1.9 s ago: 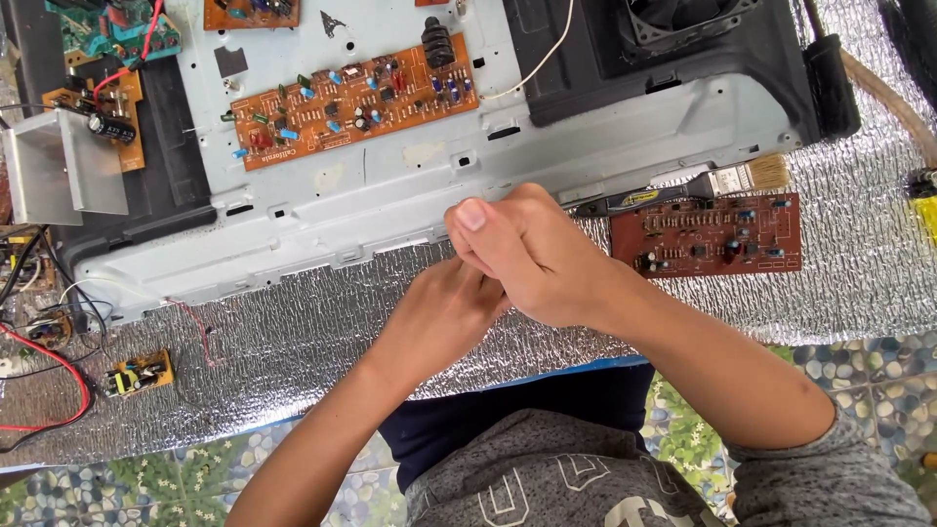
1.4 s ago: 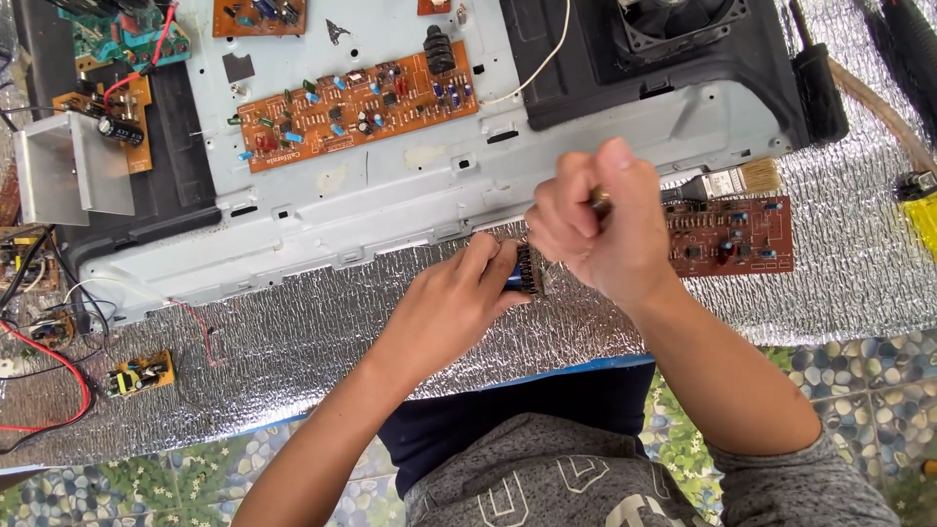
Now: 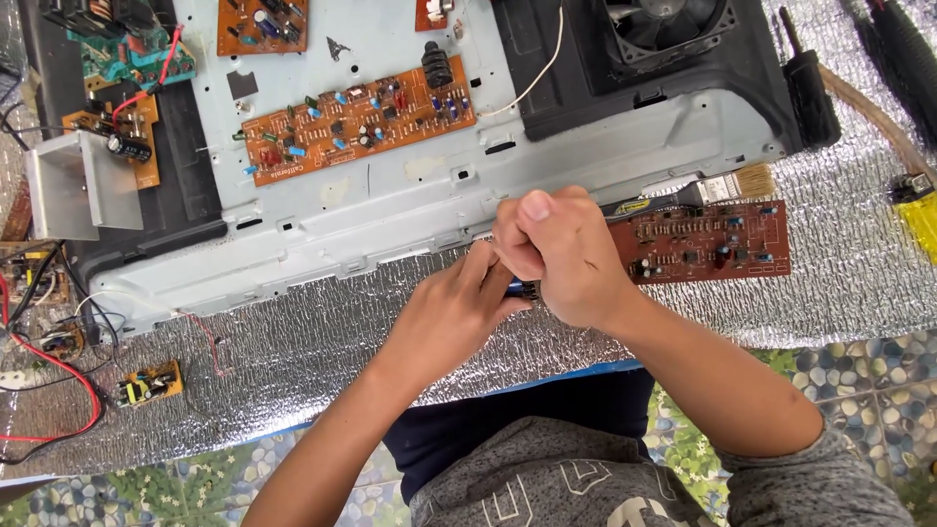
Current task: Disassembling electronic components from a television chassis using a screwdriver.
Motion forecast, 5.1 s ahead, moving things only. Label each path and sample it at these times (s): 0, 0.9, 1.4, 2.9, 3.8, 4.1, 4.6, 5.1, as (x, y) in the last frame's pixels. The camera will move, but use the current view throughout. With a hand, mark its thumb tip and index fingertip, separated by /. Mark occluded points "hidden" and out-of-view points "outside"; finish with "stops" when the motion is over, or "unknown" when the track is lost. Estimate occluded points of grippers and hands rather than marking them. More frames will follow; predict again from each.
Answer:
screwdriver with clear handle: hidden (571, 230) hidden (609, 249) (644, 279) (630, 279) (609, 278) (591, 277)
left hand: (525, 304)/(508, 266) (525, 303)/(508, 264) (521, 301)/(500, 281) (525, 308)/(508, 269) (526, 310)/(510, 263) (516, 306)/(513, 262) (510, 303)/(500, 288) (525, 324)/(496, 279)
right hand: (524, 190)/(536, 276) (577, 165)/(567, 254) (470, 195)/(502, 283) (626, 179)/(608, 263) (676, 224)/(637, 296) (576, 294)/(574, 347) (459, 281)/(504, 337) (593, 230)/(594, 289)

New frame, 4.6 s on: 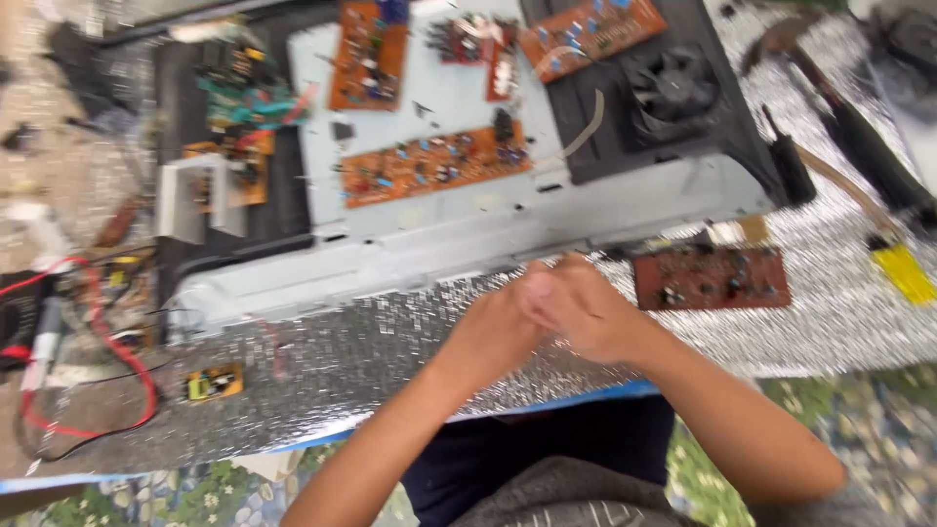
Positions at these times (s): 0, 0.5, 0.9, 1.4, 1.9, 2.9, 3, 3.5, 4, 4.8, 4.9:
small green circuit board with blue capacitor and yellow transformer: (562, 298) (562, 302) (560, 313) (562, 305) (554, 310) (561, 319) (564, 318) (552, 300) stops
screwdriver with clear handle: (645, 282) (628, 284) hidden hidden hidden hidden hidden (663, 282) (605, 289) (582, 290) (584, 291)
left hand: (551, 316)/(542, 304) (566, 332)/(541, 293) (564, 327)/(557, 286) (567, 329)/(546, 291) (561, 334)/(551, 296) (580, 345)/(561, 303) (580, 343)/(565, 301) (559, 326)/(545, 289) (551, 322)/(550, 274) stops
right hand: (532, 270)/(558, 326) (631, 245)/(630, 295) (570, 221)/(575, 275) (680, 241)/(647, 298) (643, 246)/(625, 302) (675, 275)/(654, 319) (696, 290)/(668, 334) (782, 228)/(711, 280) (668, 223)/(630, 284) (623, 224)/(617, 287) (607, 231)/(609, 290)

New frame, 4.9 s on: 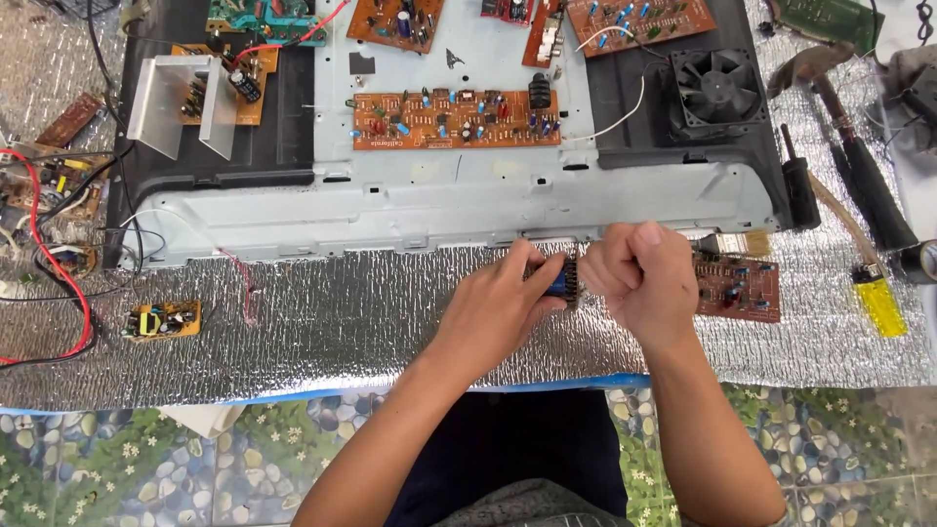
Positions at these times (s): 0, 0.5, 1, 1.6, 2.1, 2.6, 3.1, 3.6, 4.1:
screwdriver with clear handle: (610, 280) (619, 286) (628, 292) hidden hidden hidden hidden hidden hidden
left hand: (558, 303)/(562, 261) (560, 310)/(552, 279) (563, 307)/(558, 268) (560, 301)/(551, 279) (561, 303)/(558, 263) (538, 299)/(537, 286) (563, 304)/(554, 269) (560, 307)/(560, 268) (559, 307)/(556, 278)
right hand: (650, 220)/(635, 282) (572, 199)/(582, 274) (687, 222)/(669, 281) (562, 220)/(574, 286) (651, 261)/(628, 317) (540, 270)/(560, 320) (681, 252)/(659, 298) (589, 227)/(598, 293) (578, 220)/(587, 289)

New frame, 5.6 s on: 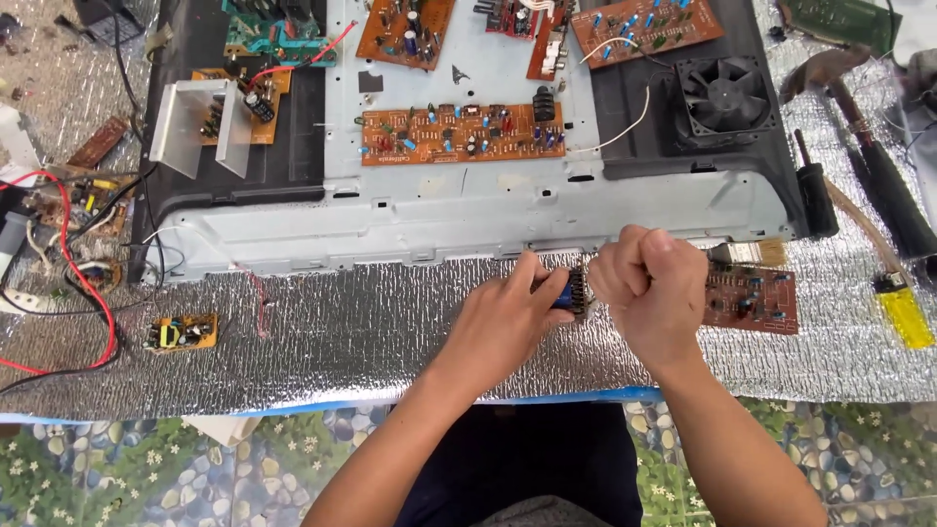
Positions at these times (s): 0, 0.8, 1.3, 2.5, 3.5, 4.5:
small green circuit board with blue capacitor and yellow transformer: (571, 293) (571, 292) (576, 297) (573, 298) (526, 313) (594, 205)
screwdriver with clear handle: (622, 288) (628, 295) (626, 309) (675, 329) hidden (565, 254)
left hand: (567, 317)/(562, 282) (571, 319)/(566, 282) (568, 322)/(567, 283) (573, 317)/(561, 286) (535, 323)/(506, 297) (592, 206)/(596, 166)
right hand: (655, 234)/(644, 290) (672, 242)/(659, 294) (678, 263)/(656, 320) (727, 309)/(728, 360) (580, 280)/(559, 262) (551, 211)/(574, 186)

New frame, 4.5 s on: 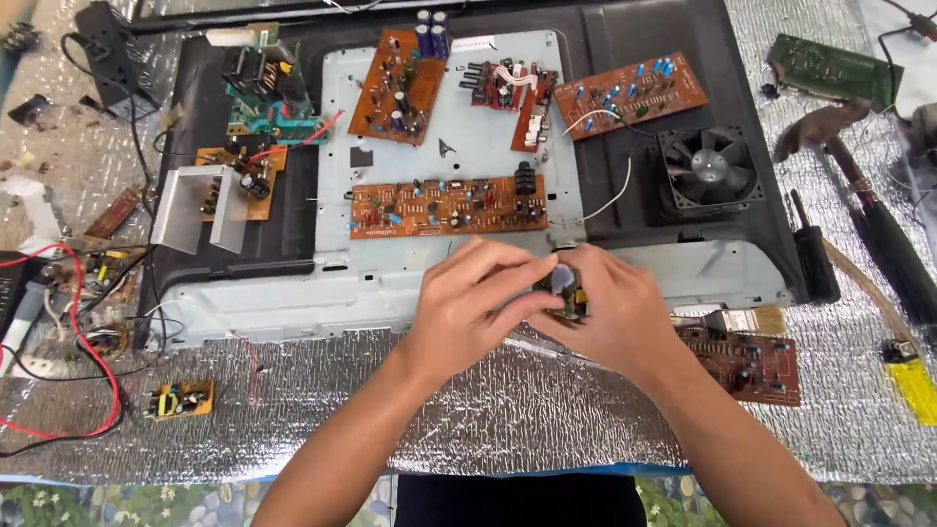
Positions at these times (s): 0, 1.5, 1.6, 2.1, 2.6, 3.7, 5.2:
small green circuit board with blue capacitor and yellow transformer: (567, 290) (600, 357) (601, 357) (579, 344) (570, 318) (580, 336) (482, 328)
left hand: (560, 297)/(561, 261) (566, 344)/(543, 371) (570, 345)/(546, 372) (574, 349)/(537, 314) (561, 304)/(565, 285) (558, 309)/(563, 310) (482, 356)/(503, 300)
right hand: (528, 288)/(550, 265) (577, 382)/(597, 365) (579, 381)/(598, 367) (607, 326)/(549, 310) (579, 284)/(592, 330) (596, 288)/(593, 348) (516, 368)/(521, 348)

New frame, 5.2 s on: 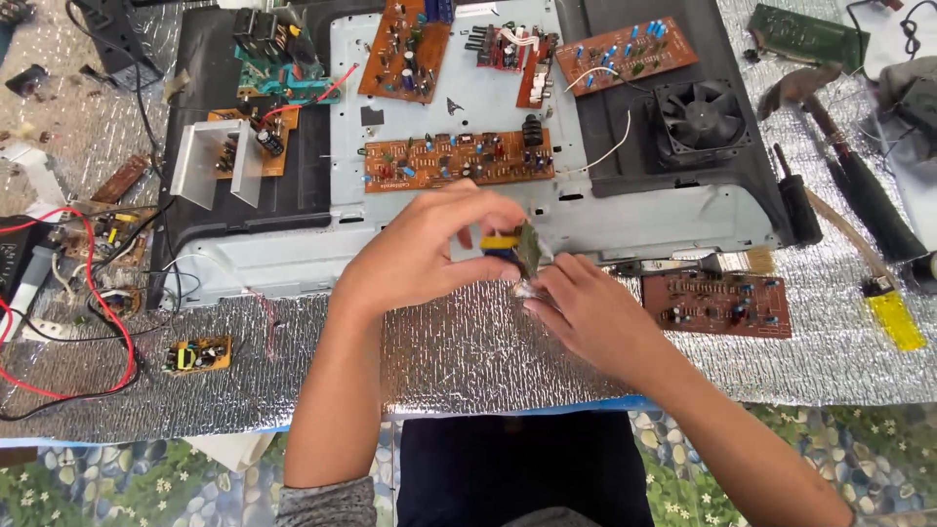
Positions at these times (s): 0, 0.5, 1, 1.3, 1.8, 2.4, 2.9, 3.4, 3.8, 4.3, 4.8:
small green circuit board with blue capacitor and yellow transformer: (514, 249) (540, 300) (538, 299) (538, 304) stops
screwdriver with clear handle: hidden (693, 229) (631, 259) (614, 266) (574, 279) (645, 268) (633, 257) (616, 259) (610, 258) (609, 252) (622, 255)
left hand: (513, 277)/(534, 220) (535, 323)/(540, 300) (537, 321)/(542, 298) (538, 326)/(542, 300) (545, 330)/(549, 299) (548, 322)/(551, 292) (549, 317)/(550, 291) (552, 319)/(551, 295) (554, 318)/(551, 296) (552, 323)/(552, 297) (550, 329)/(547, 296)
right hand: (534, 309)/(539, 291) (735, 221)/(716, 216) (721, 231)/(640, 270) (697, 233)/(622, 273) (619, 222)/(575, 271) (739, 229)/(656, 270) (713, 229)/(632, 255) (699, 215)/(625, 257) (693, 215)/(622, 251) (694, 194)/(623, 240) (720, 197)/(638, 242)

